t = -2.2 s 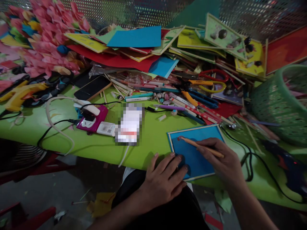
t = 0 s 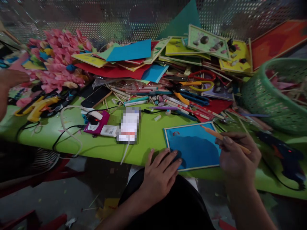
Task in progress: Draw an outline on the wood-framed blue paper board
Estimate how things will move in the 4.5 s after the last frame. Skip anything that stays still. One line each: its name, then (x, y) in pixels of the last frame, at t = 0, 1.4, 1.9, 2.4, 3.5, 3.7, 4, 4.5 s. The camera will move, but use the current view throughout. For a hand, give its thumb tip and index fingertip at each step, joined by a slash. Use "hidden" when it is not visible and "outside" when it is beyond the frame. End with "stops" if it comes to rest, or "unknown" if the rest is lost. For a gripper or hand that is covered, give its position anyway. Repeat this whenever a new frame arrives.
orange pencil: (225, 139) (242, 137) (248, 136) (247, 137) (231, 140) (228, 141) (228, 139) (225, 139)
left hand: (175, 169)/(182, 161) (189, 173)/(191, 161) (192, 171)/(193, 160) (186, 165)/(188, 153) (185, 173)/(188, 160) (185, 173)/(188, 160) (184, 175)/(187, 161) (184, 176)/(187, 163)
right hand: (223, 137)/(225, 136) (253, 141)/(249, 138) (258, 139)/(253, 136) (260, 140)/(251, 136) (231, 141)/(231, 138) (229, 140)/(229, 138) (229, 139)/(229, 138) (226, 138)/(227, 137)

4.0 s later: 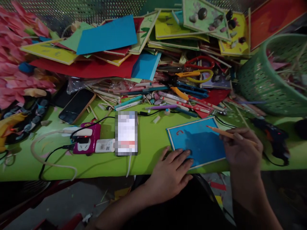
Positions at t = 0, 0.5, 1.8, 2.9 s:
orange pencil: (231, 135) (228, 135) (271, 137) (243, 137)
left hand: (192, 176)/(193, 161) (193, 178)/(193, 163) (185, 172)/(192, 168) (183, 160)/(186, 155)
right hand: (233, 136)/(233, 133) (230, 134)/(230, 132) (279, 140)/(274, 136) (256, 138)/(242, 134)

